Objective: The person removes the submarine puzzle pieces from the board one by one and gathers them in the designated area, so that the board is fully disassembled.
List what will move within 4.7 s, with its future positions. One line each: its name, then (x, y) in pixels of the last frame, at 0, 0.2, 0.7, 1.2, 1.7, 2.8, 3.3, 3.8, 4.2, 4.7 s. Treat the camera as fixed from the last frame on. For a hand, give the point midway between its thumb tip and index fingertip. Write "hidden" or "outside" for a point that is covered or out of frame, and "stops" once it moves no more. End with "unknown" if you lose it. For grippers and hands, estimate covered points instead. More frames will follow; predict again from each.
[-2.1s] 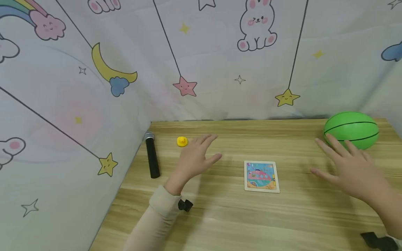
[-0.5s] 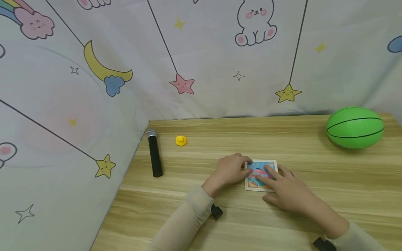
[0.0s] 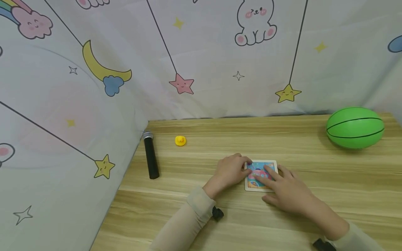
blue and purple corner puzzle piece: (253, 166) (253, 166) (253, 166) (253, 166) (253, 166) (253, 166) (253, 166) (251, 166) (251, 165) (224, 157)
left hand: (247, 166) (247, 167) (247, 166) (247, 167) (247, 167) (248, 168) (247, 167) (247, 166) (244, 162) (219, 153)

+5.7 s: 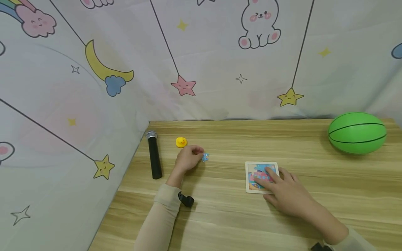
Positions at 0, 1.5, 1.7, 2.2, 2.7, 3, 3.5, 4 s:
blue edge puzzle piece with dark spot: (261, 167) (261, 167) (261, 167) (261, 167) (263, 166) (258, 161) (236, 153) (219, 152)
left hand: (201, 152) (253, 167) (254, 168) (253, 168) (253, 165) (248, 161) (226, 153) (210, 153)

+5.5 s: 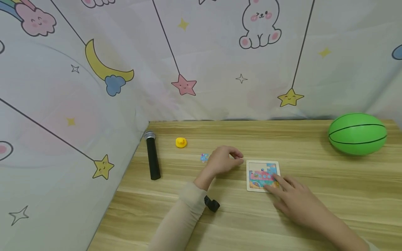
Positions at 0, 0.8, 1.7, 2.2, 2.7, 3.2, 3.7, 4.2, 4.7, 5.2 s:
light blue corner puzzle piece: (271, 167) (271, 167) (271, 167) (273, 167) (263, 163) (242, 157) (231, 156) stops
left hand: (238, 159) (263, 170) (264, 171) (264, 170) (255, 164) (236, 159) (226, 158) (225, 157) (237, 164) (246, 172)
right hand: (264, 192) (266, 194) (265, 194) (265, 195) (265, 194) (265, 194) (265, 194) (265, 194) (259, 193) (255, 192)

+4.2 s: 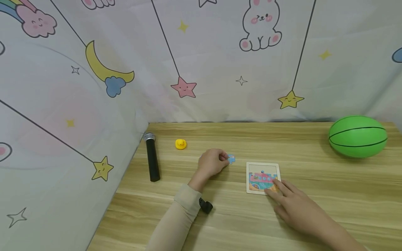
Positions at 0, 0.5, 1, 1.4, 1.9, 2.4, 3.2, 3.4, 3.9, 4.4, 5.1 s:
square wooden puzzle board: (263, 178) (263, 178) (263, 178) (263, 178) (263, 178) (261, 176) (261, 170) stops
pink and blue puzzle piece with porthole: (254, 177) (254, 177) (254, 177) (254, 177) (254, 177) (248, 173) (209, 170) (203, 172) stops
left hand: (225, 159) (237, 166) (246, 174) (246, 175) (246, 174) (239, 168) (202, 165) (197, 167) (195, 167) (205, 162) (238, 164)
right hand: (265, 197) (259, 195) (255, 194) (253, 194) (254, 194) (259, 191) (253, 184) (253, 184) (253, 184) (256, 183) (258, 184)

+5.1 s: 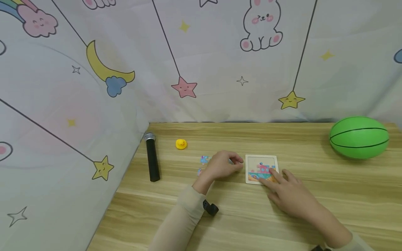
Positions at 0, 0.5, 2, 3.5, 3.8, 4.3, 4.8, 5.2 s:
pink center puzzle piece: (262, 168) (262, 168) (263, 168) (220, 169) (216, 170) (214, 169) hidden hidden
left hand: (238, 164) (254, 167) (256, 167) (216, 166) (211, 166) (210, 166) (220, 165) (237, 165)

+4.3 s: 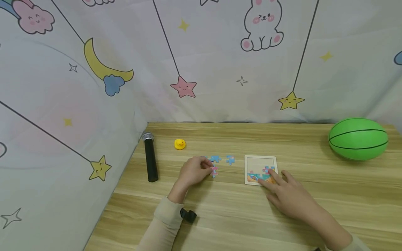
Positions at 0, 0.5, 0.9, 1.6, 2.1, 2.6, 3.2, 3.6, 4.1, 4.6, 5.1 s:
pink and blue puzzle piece with propeller: (269, 169) (269, 169) (269, 169) (269, 169) (269, 169) (270, 170) (272, 170) (264, 169) (242, 169) (231, 172) (231, 173)
left hand: (209, 167) (219, 165) (236, 166) (261, 170) (263, 170) (262, 169) (264, 168) (257, 167) (235, 167) (224, 170) (225, 168)

